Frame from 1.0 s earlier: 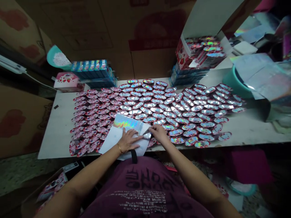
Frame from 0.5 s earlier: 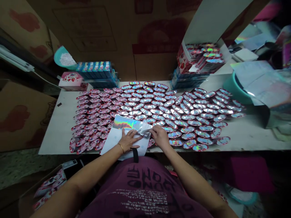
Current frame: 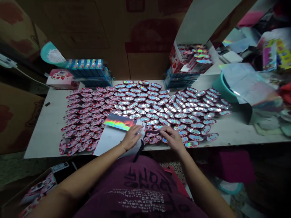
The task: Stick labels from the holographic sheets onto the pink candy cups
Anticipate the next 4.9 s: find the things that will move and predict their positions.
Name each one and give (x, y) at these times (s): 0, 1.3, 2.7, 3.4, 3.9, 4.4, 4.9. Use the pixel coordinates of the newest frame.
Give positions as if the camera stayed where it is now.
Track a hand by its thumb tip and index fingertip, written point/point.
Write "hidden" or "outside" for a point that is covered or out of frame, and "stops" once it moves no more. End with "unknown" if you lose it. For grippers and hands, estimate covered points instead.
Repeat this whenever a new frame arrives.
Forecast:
holographic label: (153, 131) (152, 131) (153, 131) (154, 132) (156, 132) (158, 137) (130, 143)
left hand: (141, 133)/(144, 127) (149, 133)/(147, 130) (150, 133)/(148, 136) (151, 132)/(148, 136) (152, 131)/(151, 131) (156, 136)/(157, 137) (126, 144)/(128, 145)
right hand: (161, 131)/(161, 134) (158, 131)/(157, 133) (159, 130)/(158, 131) (159, 130)/(159, 132) (164, 134)/(162, 133) (167, 141)/(164, 139) (132, 139)/(132, 142)

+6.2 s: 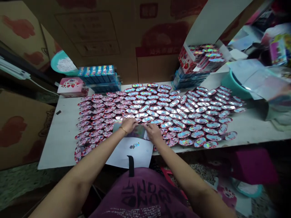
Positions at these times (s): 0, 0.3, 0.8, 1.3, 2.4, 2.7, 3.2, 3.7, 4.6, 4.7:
holographic label sheet with white backing: (132, 145) (125, 145) (110, 139) (110, 139) (114, 142) (111, 145) (109, 144) stops
holographic label: (135, 145) (128, 146) (114, 138) (114, 138) (113, 140) stops
holographic label: hidden hidden (153, 130) (162, 132) hidden hidden hidden hidden hidden hidden
holographic label: hidden hidden hidden hidden hidden hidden (115, 127) (145, 137) (152, 128) (152, 128)
left hand: (138, 124)/(137, 126) (130, 123)/(128, 125) (149, 130)/(148, 126) (158, 131)/(156, 127) (118, 124)/(118, 119) (116, 121)/(117, 120) (115, 120)/(117, 120) (141, 138)/(141, 133) (148, 130)/(146, 126) (147, 129)/(146, 126)
right hand: (146, 128)/(143, 125) (138, 131)/(135, 130) (160, 130)/(159, 130) (169, 130)/(168, 131) (134, 119)/(132, 117) (119, 124)/(117, 122) (118, 129)/(116, 129) (150, 137)/(150, 137) (156, 126)/(157, 127) (157, 125)/(159, 125)

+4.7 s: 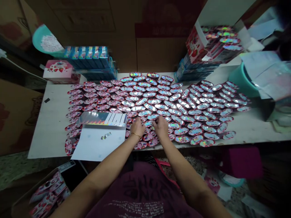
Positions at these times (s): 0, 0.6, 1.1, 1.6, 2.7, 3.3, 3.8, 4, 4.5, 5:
holographic label sheet with white backing: (101, 136) (103, 138) (101, 142) (98, 140) (100, 139) (100, 139) (102, 144) (101, 144) (100, 144) (97, 143)
holographic label: (106, 136) (106, 136) (105, 141) hidden (105, 137) (105, 137) (105, 141) (104, 142) (102, 142) (101, 141)
holographic label: hidden hidden hidden (123, 124) (139, 120) hidden hidden hidden hidden hidden
holographic label: hidden hidden hidden hidden hidden hidden hidden hidden (104, 126) (137, 135)
left hand: (144, 125)/(142, 121) (99, 119)/(98, 113) (105, 125)/(102, 116) (110, 123)/(113, 119) (136, 119)/(134, 124) (103, 119)/(103, 113) (99, 128)/(90, 120) (96, 128)/(88, 119) (91, 127)/(92, 120) (134, 135)/(134, 135)
right hand: (154, 121)/(156, 120) (133, 119)/(130, 115) (106, 123)/(105, 120) (127, 124)/(129, 123) (144, 119)/(144, 119) (137, 115)/(134, 113) (97, 121)/(97, 119) (98, 123)/(98, 122) (114, 124)/(114, 126) (142, 135)/(143, 136)

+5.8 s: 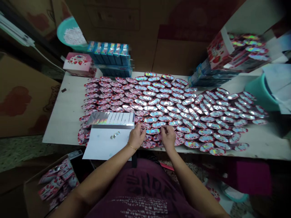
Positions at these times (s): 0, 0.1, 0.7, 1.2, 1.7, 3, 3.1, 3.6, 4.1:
holographic label: hidden hidden hidden (114, 123) (156, 140) hidden hidden hidden hidden
left hand: (144, 129)/(144, 126) (124, 122)/(124, 117) (99, 123)/(98, 117) (99, 120)/(99, 116) (150, 139)/(149, 143) (94, 114)/(87, 107) (95, 117)/(87, 109) (93, 118)/(91, 112) unknown
right hand: (163, 128)/(162, 127) (155, 122)/(153, 120) (110, 117)/(109, 116) (119, 123)/(118, 123) (162, 139)/(161, 137) (134, 116)/(132, 115) (108, 112)/(108, 108) (106, 117)/(103, 111) (114, 123)/(113, 123)

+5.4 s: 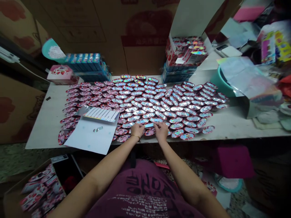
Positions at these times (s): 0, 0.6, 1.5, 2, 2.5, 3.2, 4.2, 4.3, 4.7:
holographic label: (149, 125) (142, 122) hidden hidden hidden hidden hidden hidden hidden
holographic label: hidden hidden hidden (81, 117) (130, 132) (150, 133) (142, 124) (142, 124) hidden
left hand: (144, 126)/(144, 129) (123, 123)/(122, 122) (81, 116)/(82, 115) (84, 113)/(82, 110) (128, 133)/(128, 134) (146, 134)/(146, 139) (83, 111)/(80, 108) unknown
right hand: (155, 124)/(154, 124) (150, 132)/(144, 127) (87, 113)/(86, 108) (89, 118)/(88, 118) (136, 131)/(136, 130) (157, 130)/(156, 130) (151, 137)/(144, 132) (141, 131)/(135, 127) (87, 108)/(86, 104)

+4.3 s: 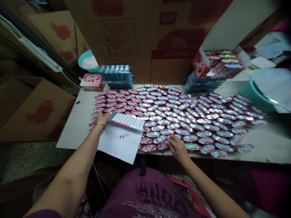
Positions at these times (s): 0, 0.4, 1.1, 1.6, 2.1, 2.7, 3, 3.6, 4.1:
holographic label: hidden hidden (119, 119) (158, 142) (163, 139) (164, 145) stops
right hand: (169, 142)/(162, 137) (116, 114)/(115, 110) (124, 119)/(124, 120) (167, 140)/(166, 141) (172, 139)/(172, 140) (171, 142)/(171, 143) (170, 141)/(169, 142) (173, 144)/(170, 142) (172, 140)/(168, 137)

